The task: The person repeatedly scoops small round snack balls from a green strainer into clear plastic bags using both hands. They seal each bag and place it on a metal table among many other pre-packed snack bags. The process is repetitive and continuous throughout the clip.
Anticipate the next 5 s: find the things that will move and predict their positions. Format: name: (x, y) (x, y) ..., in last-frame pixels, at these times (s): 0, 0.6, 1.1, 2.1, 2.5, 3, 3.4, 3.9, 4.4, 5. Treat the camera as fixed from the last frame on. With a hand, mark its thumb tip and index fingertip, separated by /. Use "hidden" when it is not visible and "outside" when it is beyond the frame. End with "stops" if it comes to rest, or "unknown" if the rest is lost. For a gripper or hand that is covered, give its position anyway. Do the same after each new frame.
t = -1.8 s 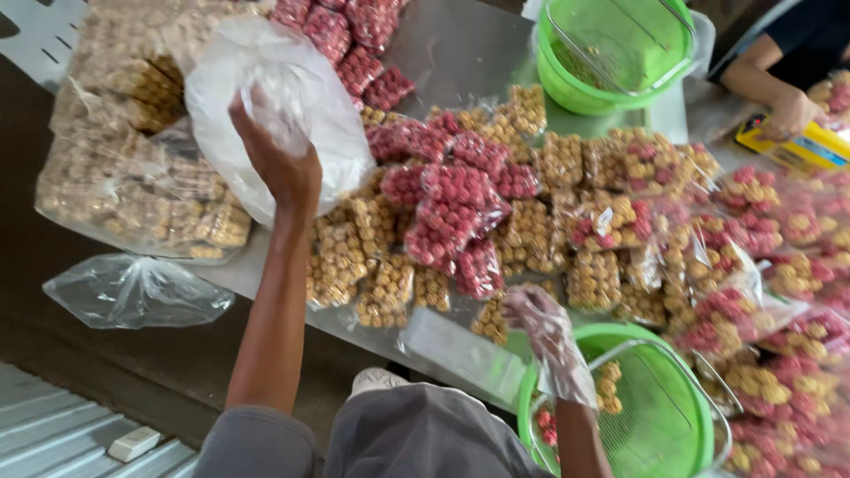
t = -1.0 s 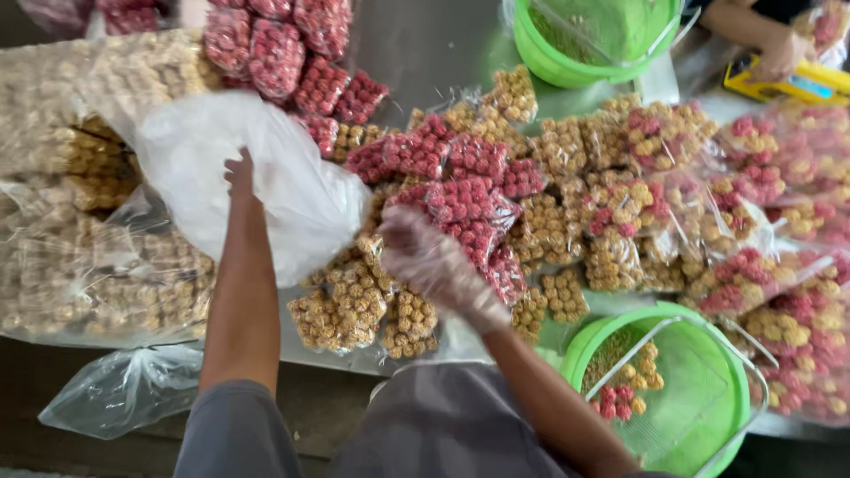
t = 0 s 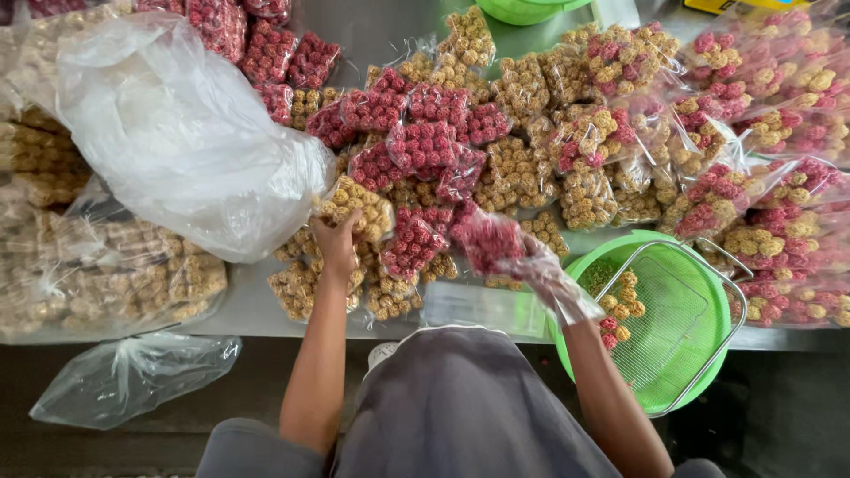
clear packet of yellow snack balls: (355, 208) (575, 310) (654, 363) (632, 357) (633, 351) (630, 354) (597, 377) (605, 399) (480, 207) hidden
clear packet of red snack balls: (486, 239) (609, 344) (644, 401) (624, 390) (631, 371) (628, 374) (597, 394) (608, 410) (475, 224) hidden
left hand: (358, 209)/(342, 213) (555, 311)/(553, 332) (633, 395)/(622, 388) (623, 370)/(616, 350) (621, 376)/(603, 361) (600, 394)/(603, 385) (577, 404)/(581, 404) (589, 415)/(608, 416) (446, 257)/(446, 239) (182, 135)/(133, 115)
right hand: (495, 265)/(501, 238) (619, 356)/(608, 330) (668, 409)/(659, 382) (651, 388)/(624, 386) (637, 394)/(615, 392) (632, 395)/(615, 386) (598, 370)/(582, 369) (612, 375)/(604, 373) (633, 348)/(645, 343) (629, 336)/(638, 330)

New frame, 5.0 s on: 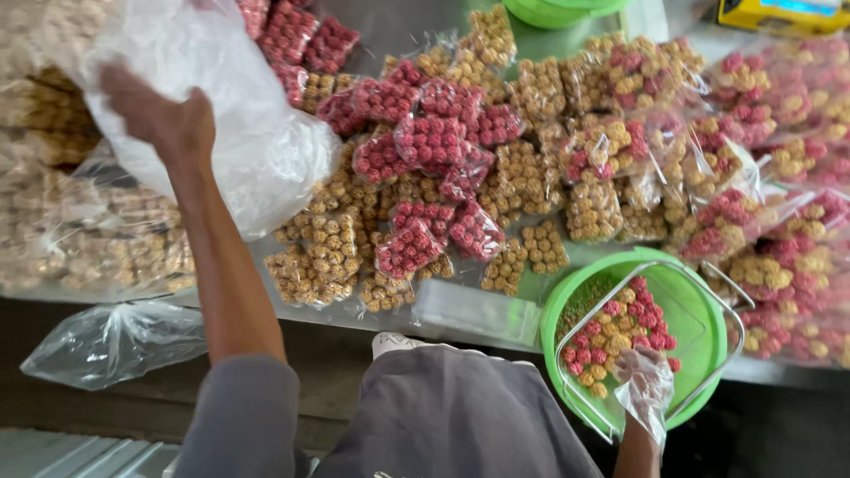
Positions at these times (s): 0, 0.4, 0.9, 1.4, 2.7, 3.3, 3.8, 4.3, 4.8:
clear bag for mixed snack balls: hidden hidden (480, 306) (627, 384) (685, 383) (694, 364) (735, 404) (673, 402) (636, 379)
loose red and yellow snack balls: (616, 335) (616, 335) (616, 335) (616, 335) (616, 335) (616, 335) (616, 335) (616, 335) (626, 371)
left hand: (203, 98)/(157, 74) (445, 303)/(424, 291) (457, 284)/(456, 279) (590, 349)/(603, 332) (676, 384)/(689, 364) (649, 331)/(665, 308) (691, 421)/(773, 407) (637, 412)/(680, 365) (619, 391)/(666, 374)
right hand: (626, 347)/(636, 343) (620, 351)/(631, 344) (589, 342)/(600, 325) (650, 387)/(639, 364) (673, 385)/(671, 378) (739, 421)/(724, 406) (727, 413)/(729, 401) (692, 415)/(677, 405) (621, 364)/(645, 330)

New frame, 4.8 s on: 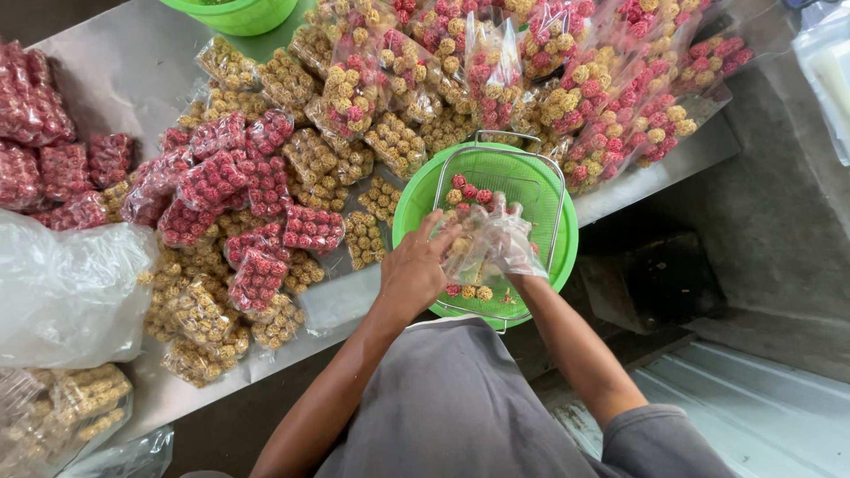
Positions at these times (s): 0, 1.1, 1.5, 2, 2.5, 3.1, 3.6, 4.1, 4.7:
clear bag for mixed snack balls: (467, 246) (465, 240) (466, 235) (464, 233) (457, 231) (464, 201) (479, 206) (475, 204) (471, 202)
loose red and yellow snack balls: (475, 246) (475, 263) (472, 255) (516, 228) (477, 284) (473, 272) (530, 216) (470, 276) (453, 269)
left hand: (432, 264)/(457, 226) (457, 260)/(453, 206) (449, 269)/(449, 207) (446, 269)/(450, 199) (430, 259)/(442, 203) (457, 227)/(459, 168) (473, 228)/(471, 171) (464, 228)/(460, 168) (457, 216)/(456, 158)
right hand: (471, 243)/(471, 204) (564, 216)/(556, 197) (452, 273)/(470, 235) (509, 237)/(516, 200) (492, 179)/(486, 171) (456, 273)/(457, 241) (542, 220)/(536, 195) (569, 215)/(555, 193) (468, 294)/(472, 263)

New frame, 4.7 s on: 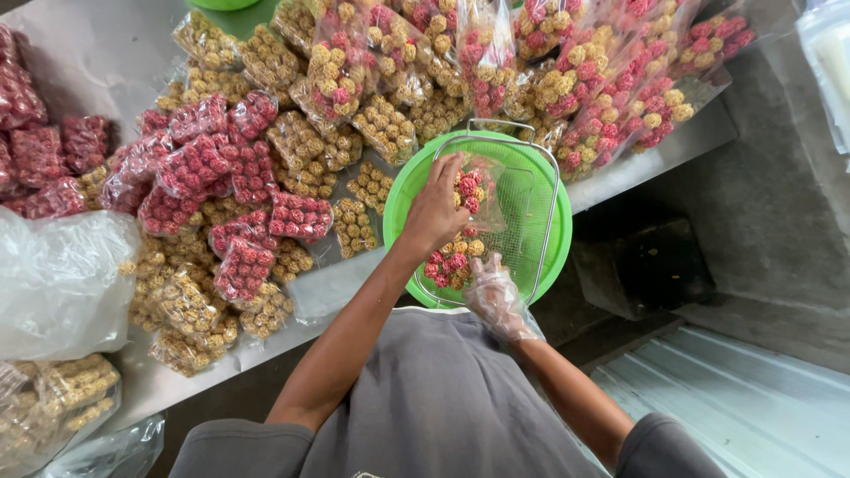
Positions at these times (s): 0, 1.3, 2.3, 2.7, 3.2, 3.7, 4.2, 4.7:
loose red and yellow snack balls: (456, 262) (457, 268) (457, 280) (443, 263) (494, 248) (462, 281) (476, 244) (502, 181)
left hand: (461, 209)/(460, 149) (485, 199)/(486, 139) (469, 213)/(478, 154) (472, 211)/(471, 156) (475, 228)/(478, 167) (458, 217)/(470, 165) (463, 220)/(472, 167) (464, 231)/(475, 164)
right hand: (470, 286)/(475, 256) (449, 277)/(457, 249) (573, 188)/(582, 187) (437, 269)/(447, 242) (486, 275)/(480, 241) (488, 268)/(497, 258) (435, 277)/(434, 266) (486, 199)/(506, 169)

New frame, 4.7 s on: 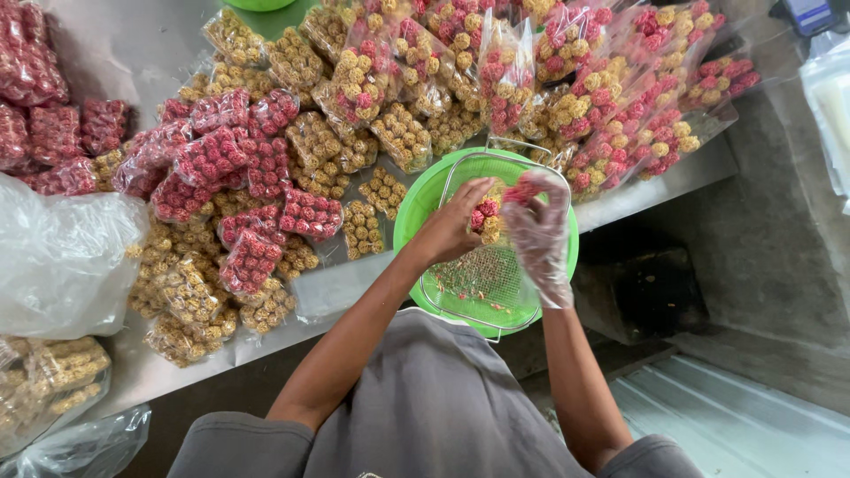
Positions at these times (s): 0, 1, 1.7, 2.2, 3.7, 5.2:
clear bag for mixed snack balls: (491, 212) (473, 111) (476, 120) stops
clear packet of red snack balls: (311, 214) (311, 214) (311, 215) (322, 202) (495, 281) (500, 279)
clear packet of yellow snack balls: (382, 191) (382, 191) (382, 191) (386, 191) (514, 251) (512, 247)
left hand: (476, 240)/(494, 176) (332, 217)/(326, 217) (311, 233)/(315, 197) (320, 215)/(327, 188) (506, 259)/(494, 267) (508, 277)/(501, 272)
right hand: (504, 210)/(527, 182) (474, 93)/(478, 64) (373, 163)/(371, 146) (393, 215)/(388, 207) (517, 262)/(505, 268) (520, 274)/(523, 277)

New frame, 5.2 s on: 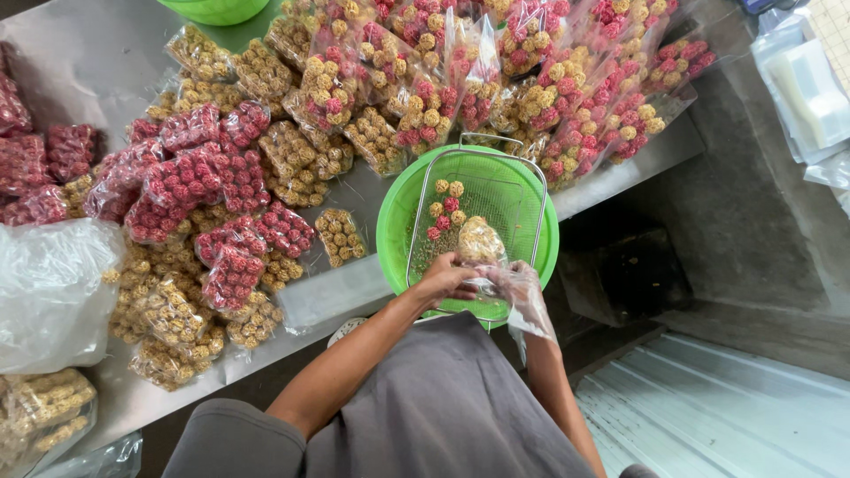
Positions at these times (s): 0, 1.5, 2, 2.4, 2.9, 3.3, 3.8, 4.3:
large translucent white plastic bag: (53, 295) (53, 295) (53, 295) (53, 295) outside (31, 340) (11, 319) (11, 319)
clear packet of red snack balls: (471, 276) (473, 325) (452, 307) (155, 258) hidden hidden hidden hidden
clear packet of yellow snack balls: (479, 243) (491, 311) (459, 289) (138, 231) hidden hidden hidden hidden
clear packet of yellow snack balls: (287, 150) (287, 150) (287, 150) (287, 150) (287, 150) (287, 150) (294, 157) (287, 181)
left hand: (478, 273)/(472, 269) (486, 295)/(484, 303) (456, 274)/(449, 260) (126, 245)/(89, 234) outside outside (18, 291)/(16, 286) (242, 295)/(231, 298)
right hand: (489, 270)/(494, 271) (492, 278)/(501, 275) (468, 251)/(471, 248) (227, 216)/(233, 219) outside outside (276, 181)/(275, 140) (275, 181)/(278, 176)

